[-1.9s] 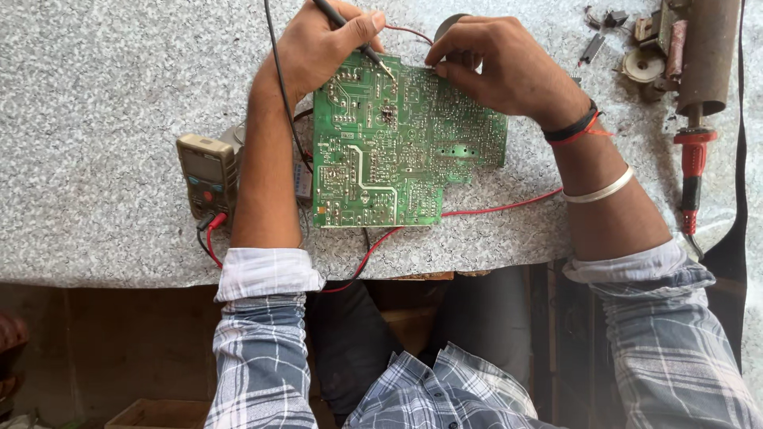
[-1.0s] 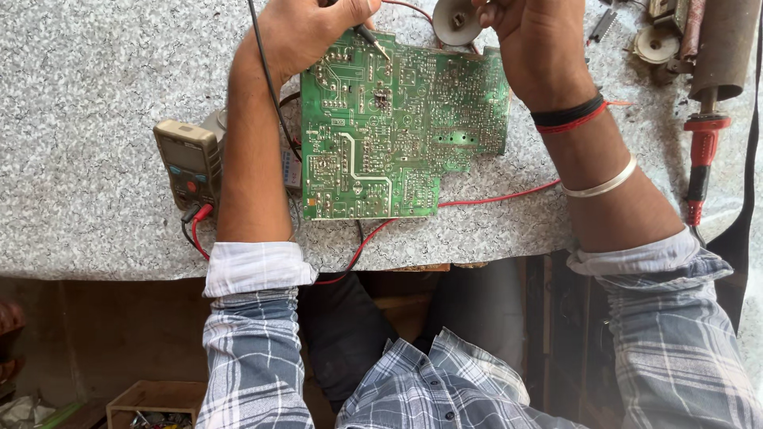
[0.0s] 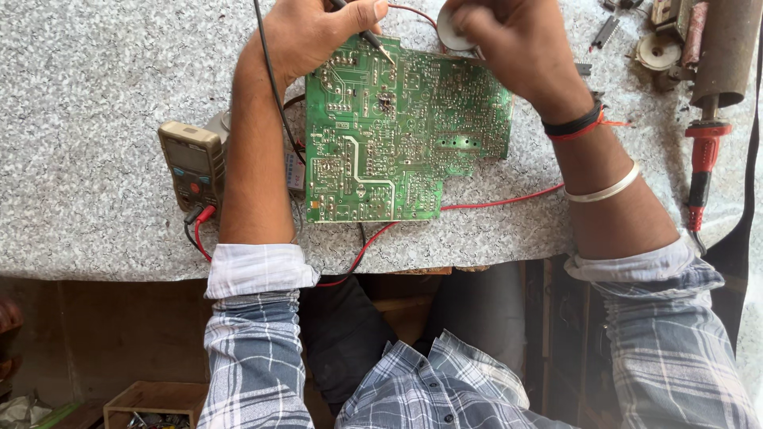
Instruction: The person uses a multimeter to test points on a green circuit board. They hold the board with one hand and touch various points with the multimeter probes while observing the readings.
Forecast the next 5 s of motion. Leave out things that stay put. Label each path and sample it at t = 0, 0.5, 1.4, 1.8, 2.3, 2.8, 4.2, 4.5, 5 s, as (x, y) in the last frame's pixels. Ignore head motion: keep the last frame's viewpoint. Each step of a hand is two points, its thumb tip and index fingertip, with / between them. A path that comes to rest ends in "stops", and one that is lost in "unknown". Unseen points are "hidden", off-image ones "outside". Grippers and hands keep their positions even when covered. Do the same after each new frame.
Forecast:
black multimeter probe: (351, 15) (348, 15) (349, 10) (350, 10) (348, 9) (342, 6) (339, 18) (334, 19) (340, 22)
left hand: (382, 12)/(375, 17) (378, 8)/(373, 13) (382, 8)/(374, 15) (385, 10)/(373, 30) (390, 15)/(378, 37) (389, 19)/(377, 40) (389, 31)/(376, 49) (387, 34)/(372, 53) (392, 36)/(378, 55)
right hand: (465, 14)/(459, 28) (440, 44)/(441, 41) (452, 18)/(439, 12) (464, 12)/(448, 16) (462, 6)/(456, 29) (444, 51)/(439, 45) (447, 66)/(443, 56) (440, 72)/(437, 62) (445, 76)/(443, 67)

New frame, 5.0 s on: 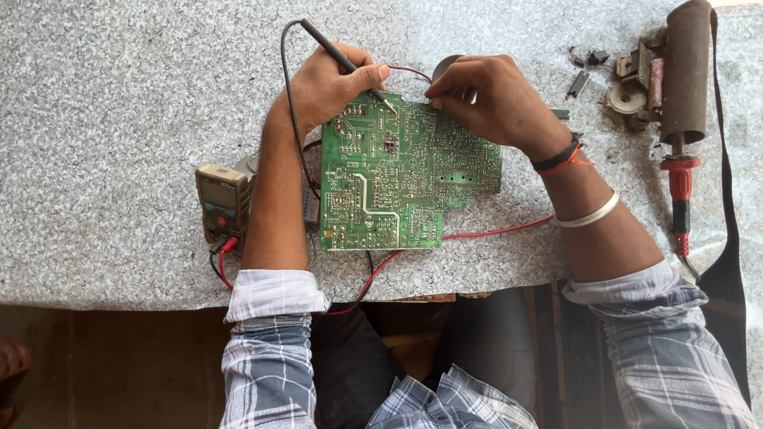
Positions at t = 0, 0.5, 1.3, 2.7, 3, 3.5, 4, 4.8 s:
black multimeter probe: (347, 64) (351, 65) (352, 67) (358, 76) (356, 73) (351, 69) (358, 68) (335, 82)
left hand: (389, 73)/(378, 90) (392, 73)/(382, 91) (393, 76)/(382, 94) (397, 80)/(385, 95) (393, 77)/(382, 93) (390, 76)/(379, 92) (396, 78)/(386, 96) (373, 84)/(366, 103)
right hand: (433, 103)/(431, 96) (436, 104)/(433, 100) (437, 105)/(435, 101) (434, 113)/(432, 105) (432, 110)/(429, 103) (429, 113)/(429, 104) (452, 115)/(449, 107) (464, 135)/(464, 132)

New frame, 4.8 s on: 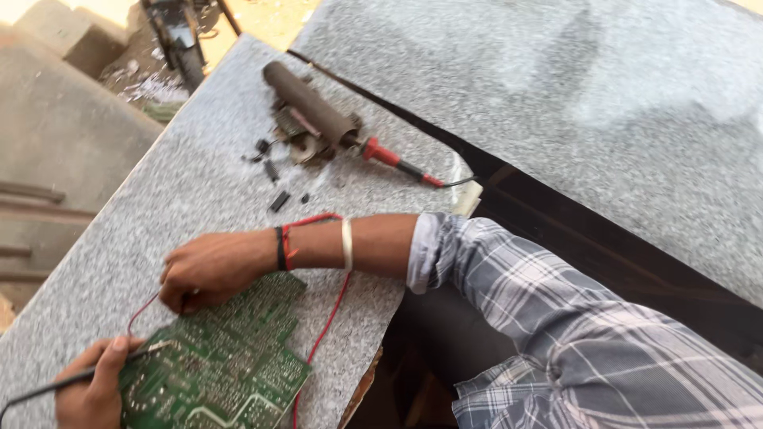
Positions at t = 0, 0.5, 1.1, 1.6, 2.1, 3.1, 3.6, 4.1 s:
black multimeter probe: (89, 373) (83, 385) (103, 372) (102, 373) (101, 373) (102, 370) (105, 368) (109, 366)
left hand: (122, 337)/(140, 345) (118, 354)/(135, 361) (108, 350)/(119, 346) unknown
right hand: (189, 315)/(189, 312) (191, 316)/(182, 317) (170, 327)/(165, 325) (173, 320)/(165, 323) (161, 330)/(156, 333) (151, 313)/(144, 314) (166, 324)/(162, 323) (164, 331)/(158, 331)

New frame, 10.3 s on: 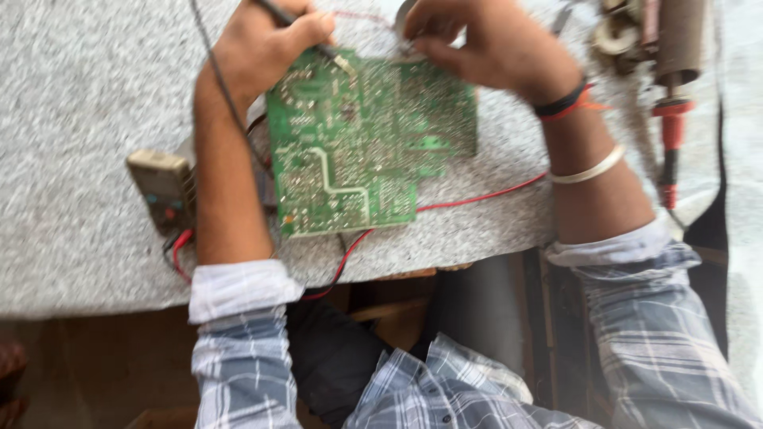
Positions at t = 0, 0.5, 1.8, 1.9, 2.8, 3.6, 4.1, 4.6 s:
black multimeter probe: (298, 26) (285, 15) (267, 16) (269, 18) (277, 11) (282, 10) (272, 8) (282, 9)
left hand: (328, 26)/(322, 41) (337, 21)/(332, 46) (318, 27)/(315, 52) (319, 27)/(316, 54) (320, 18)/(315, 38) (321, 12)/(318, 35) stops
right hand: (426, 46)/(411, 38) (419, 66)/(413, 55) (388, 63)/(390, 41) (385, 64)/(389, 42) (390, 40)/(388, 8) (406, 56)/(397, 34) (405, 25)/(390, 11) outside

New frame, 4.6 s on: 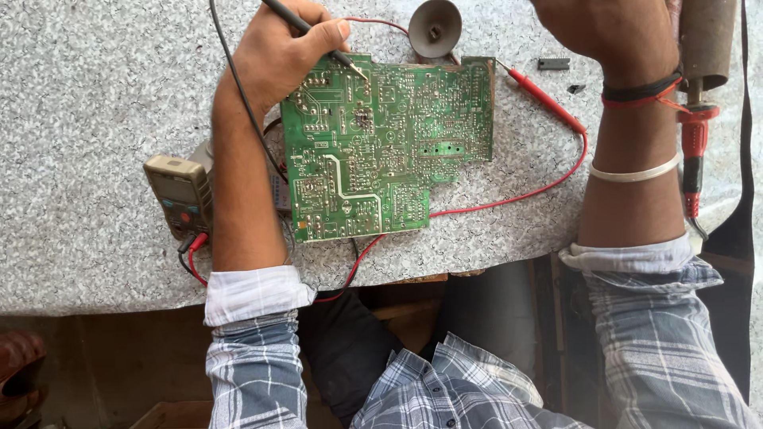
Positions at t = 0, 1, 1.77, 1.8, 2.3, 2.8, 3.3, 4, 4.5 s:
right hand: (518, 11)/(524, 10) (467, 64)/(468, 52) (468, 65)/(467, 54) (469, 64)/(467, 53) (465, 68)/(464, 58) (462, 73)/(461, 57) (470, 76)/(465, 62) (466, 78)/(458, 63) (462, 76)/(459, 60)

